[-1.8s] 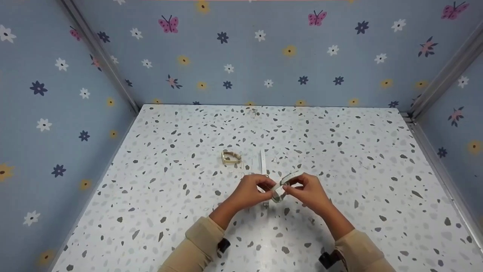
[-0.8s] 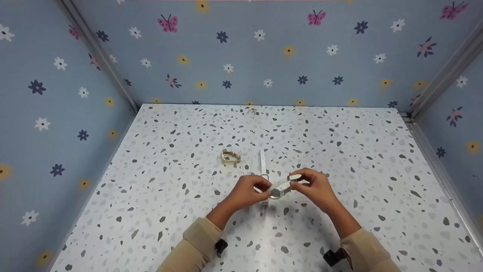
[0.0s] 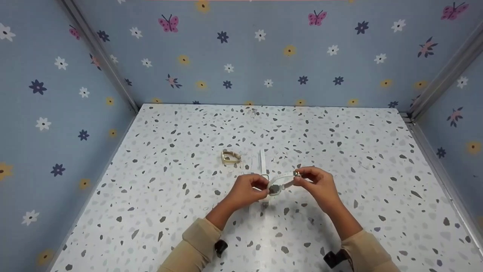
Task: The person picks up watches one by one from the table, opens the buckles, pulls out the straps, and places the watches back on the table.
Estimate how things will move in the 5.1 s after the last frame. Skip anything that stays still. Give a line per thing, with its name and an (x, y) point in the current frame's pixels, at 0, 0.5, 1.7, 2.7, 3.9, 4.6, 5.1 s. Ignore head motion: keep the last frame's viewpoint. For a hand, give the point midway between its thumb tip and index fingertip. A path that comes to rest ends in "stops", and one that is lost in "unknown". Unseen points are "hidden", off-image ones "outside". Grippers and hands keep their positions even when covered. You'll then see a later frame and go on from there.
pale green strap wristwatch: (276, 187) (272, 182) (279, 180) (282, 187) (294, 181) (299, 177) (301, 176)
left hand: (263, 184) (259, 174) (269, 169) (273, 171) (264, 174) (251, 170) (243, 167)
right hand: (290, 173) (293, 174) (279, 178) (278, 177) (292, 171) (298, 168) (299, 168)

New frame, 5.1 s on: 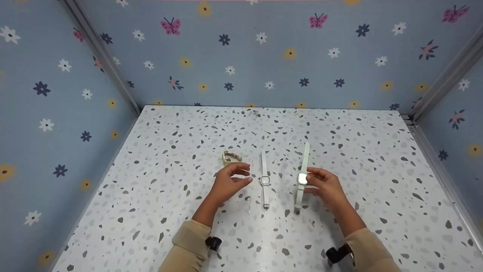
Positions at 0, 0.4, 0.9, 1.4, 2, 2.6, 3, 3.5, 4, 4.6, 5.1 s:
left hand: (244, 169) (238, 167) (231, 164) (224, 160) (220, 158) (218, 158) (217, 158) (217, 157) (220, 156) (223, 156) (224, 158)
right hand: (300, 169) (299, 167) (296, 164) (296, 165) (297, 167) (298, 166) (296, 166) (290, 169) (279, 172) (270, 173) (270, 172)

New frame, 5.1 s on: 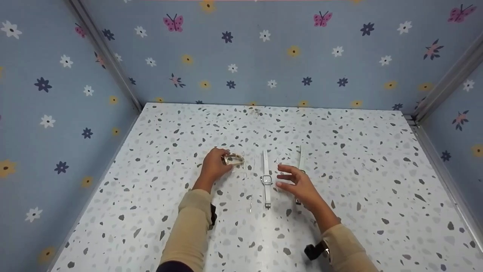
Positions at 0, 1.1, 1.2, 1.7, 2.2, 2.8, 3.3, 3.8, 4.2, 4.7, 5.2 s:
beige strap wristwatch: (233, 159) (241, 163) (243, 163) (252, 164) (263, 166) (275, 169) (278, 173) (278, 177) stops
left hand: (226, 156) (234, 159) (235, 159) (244, 161) (256, 163) (267, 166) (269, 172) (268, 171) (270, 174) stops
right hand: (272, 171) (276, 168) (277, 168) (279, 166) (279, 167) (280, 166) (283, 166) (281, 170) stops

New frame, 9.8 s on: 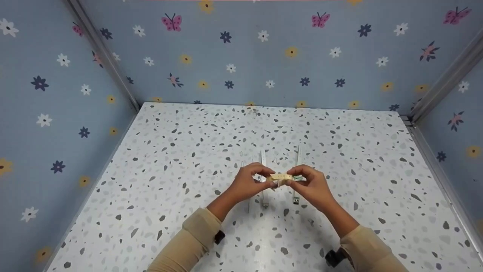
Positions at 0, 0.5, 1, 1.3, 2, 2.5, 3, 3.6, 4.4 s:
right hand: (282, 174) (281, 175) (280, 177) (282, 177) (287, 177) (282, 181) (284, 179) (292, 175) (294, 171)

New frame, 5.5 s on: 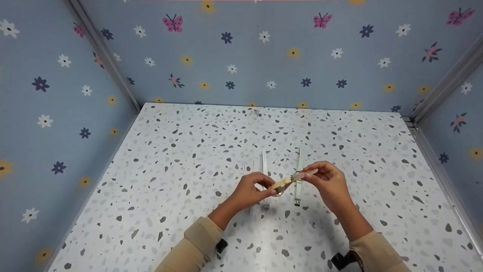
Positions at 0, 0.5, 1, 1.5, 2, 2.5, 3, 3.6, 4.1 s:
left hand: (269, 184) (274, 186) (281, 181) (280, 182) (280, 184) (277, 184) (277, 181) (272, 183) (273, 187)
right hand: (301, 169) (297, 168) (292, 171) (290, 172) (289, 173) (291, 173) (291, 172) (294, 169) (296, 167)

